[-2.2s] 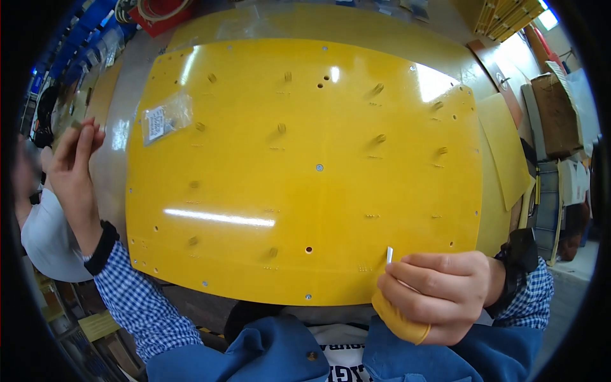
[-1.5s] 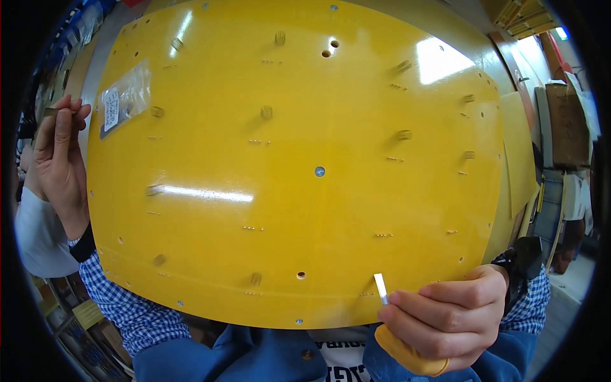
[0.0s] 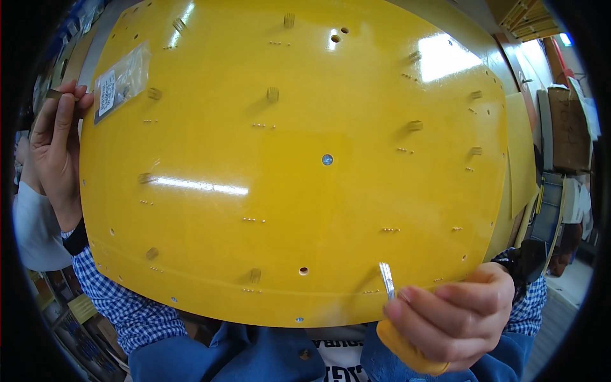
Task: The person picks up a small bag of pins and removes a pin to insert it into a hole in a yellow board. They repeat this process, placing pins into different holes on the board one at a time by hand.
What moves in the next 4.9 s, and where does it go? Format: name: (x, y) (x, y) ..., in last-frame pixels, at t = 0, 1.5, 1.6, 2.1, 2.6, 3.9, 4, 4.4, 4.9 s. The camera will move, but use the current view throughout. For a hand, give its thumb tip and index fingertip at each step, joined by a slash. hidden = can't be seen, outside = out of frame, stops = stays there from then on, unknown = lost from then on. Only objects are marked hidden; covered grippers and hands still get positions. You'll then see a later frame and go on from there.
thin bunch of metal pins: (388, 280) (387, 289) (391, 290) (392, 282) (394, 303) (395, 288) (392, 288) (391, 284) (396, 290)
right hand: (404, 313)/(396, 324) (408, 321)/(398, 331) (409, 322)/(399, 332) (401, 320)/(400, 326) (414, 334)/(408, 336) (411, 323)/(406, 331) (412, 319)/(406, 328) (410, 319)/(402, 326) (413, 332)/(412, 329)

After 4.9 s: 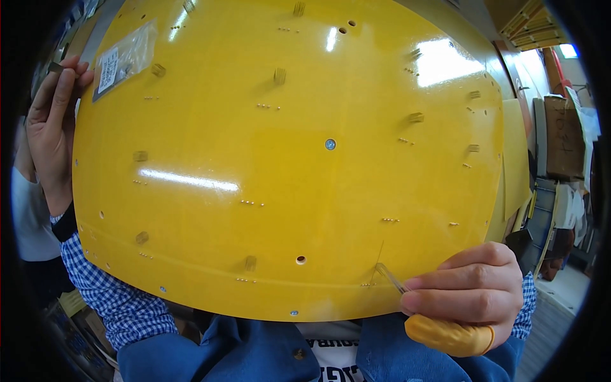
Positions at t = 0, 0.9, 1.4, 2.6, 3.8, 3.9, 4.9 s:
thin bunch of metal pins: (393, 280) (390, 269) (388, 281) (390, 290) (392, 284) (390, 283) (424, 240)
right hand: (411, 323)/(410, 320) (405, 313)/(403, 319) (410, 317)/(401, 323) (405, 347)/(402, 332) (397, 336)/(390, 328) (397, 334)/(390, 326) (408, 284)/(408, 277)

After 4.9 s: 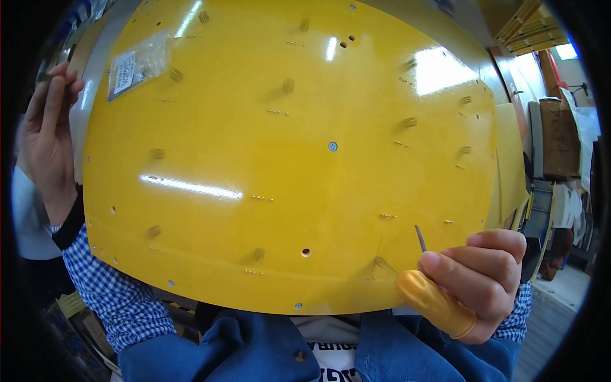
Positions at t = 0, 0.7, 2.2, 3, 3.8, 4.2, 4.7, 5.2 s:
thin bunch of metal pins: (421, 240) (414, 223) (413, 282) (403, 288) (382, 305) (384, 283) (381, 275) (378, 288)
thick bunch of metal pins: (46, 77) (335, 354) hidden (367, 337) (263, 349) (262, 345) (133, 341) (44, 247)
left hand: (52, 96)/(61, 68) (317, 344)/(326, 333) (375, 326)/(370, 306) (346, 316)/(356, 316) (251, 309)/(264, 312) (254, 314)/(255, 312) (142, 305)/(134, 288) (56, 230)/(56, 210)
right hand: (407, 284)/(406, 276) (423, 281)/(422, 261) (409, 317)/(413, 318) (403, 327)/(405, 325) (402, 331)/(394, 330) (398, 344)/(400, 329) (390, 340)/(400, 322) (396, 341)/(408, 328)

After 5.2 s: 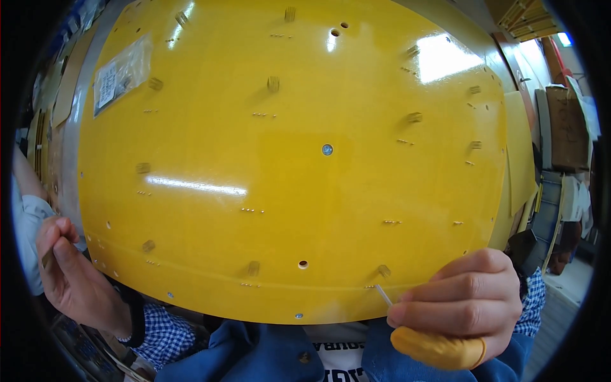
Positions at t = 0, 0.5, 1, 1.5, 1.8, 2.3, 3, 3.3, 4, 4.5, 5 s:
thin bunch of metal pins: (385, 296) (389, 283) (392, 286) (393, 299) (430, 266) (419, 252) (422, 245) (457, 237) (467, 210) (424, 233) (418, 227)
thick bunch of metal pins: (48, 258) (61, 252) (64, 231) (65, 229) (65, 225) (62, 225) (66, 218) (62, 225) (66, 228) (70, 244) (70, 252)
left hand: (58, 241)/(57, 221) (70, 234)/(68, 212) (74, 222)/(71, 198) (75, 220)/(71, 198) (74, 219)/(71, 195) (73, 220)/(70, 197) (73, 214)/(73, 194) (73, 218)/(70, 199) (75, 218)/(72, 201) (76, 232)/(75, 214) (78, 239)/(76, 218)
right hand: (402, 351)/(414, 338) (397, 341)/(404, 328) (392, 346)/(402, 330) (408, 356)/(416, 338) (415, 312)/(415, 325) (404, 291)/(402, 308) (400, 280)/(400, 290) (440, 290)/(451, 283) (468, 275)/(471, 266) (449, 296)/(452, 276) (434, 302)/(439, 279)

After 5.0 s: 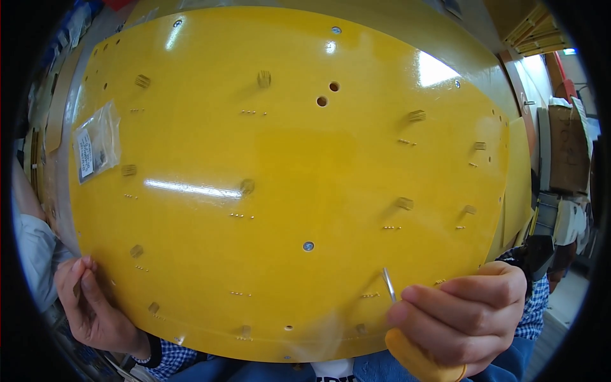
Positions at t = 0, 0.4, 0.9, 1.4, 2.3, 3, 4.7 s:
thin bunch of metal pins: (390, 286) (389, 282) (397, 279) (390, 288) (380, 290) (383, 297) (394, 283)
right hand: (397, 351)/(402, 336) (398, 346)/(400, 330) (400, 351)/(400, 331) (400, 349)/(401, 335) (397, 348)/(398, 334) (400, 360)/(401, 343) (405, 324)/(388, 332)

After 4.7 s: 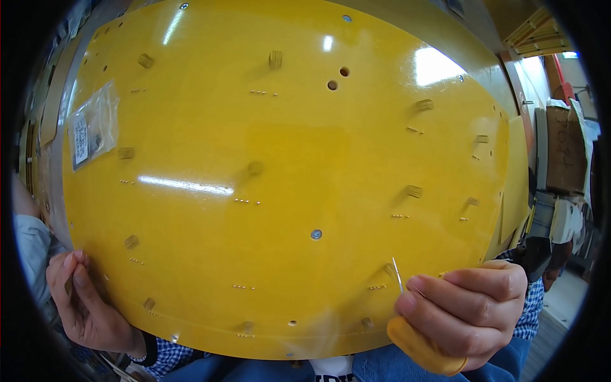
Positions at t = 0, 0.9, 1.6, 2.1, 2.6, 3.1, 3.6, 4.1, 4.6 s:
right hand: (409, 319)/(392, 328) (401, 347)/(402, 330) (401, 317)/(390, 328) (410, 323)/(407, 325) (414, 314)/(407, 320) (413, 327)/(410, 330) (419, 316)/(412, 316) (420, 316)/(404, 325) (412, 325)/(411, 329)

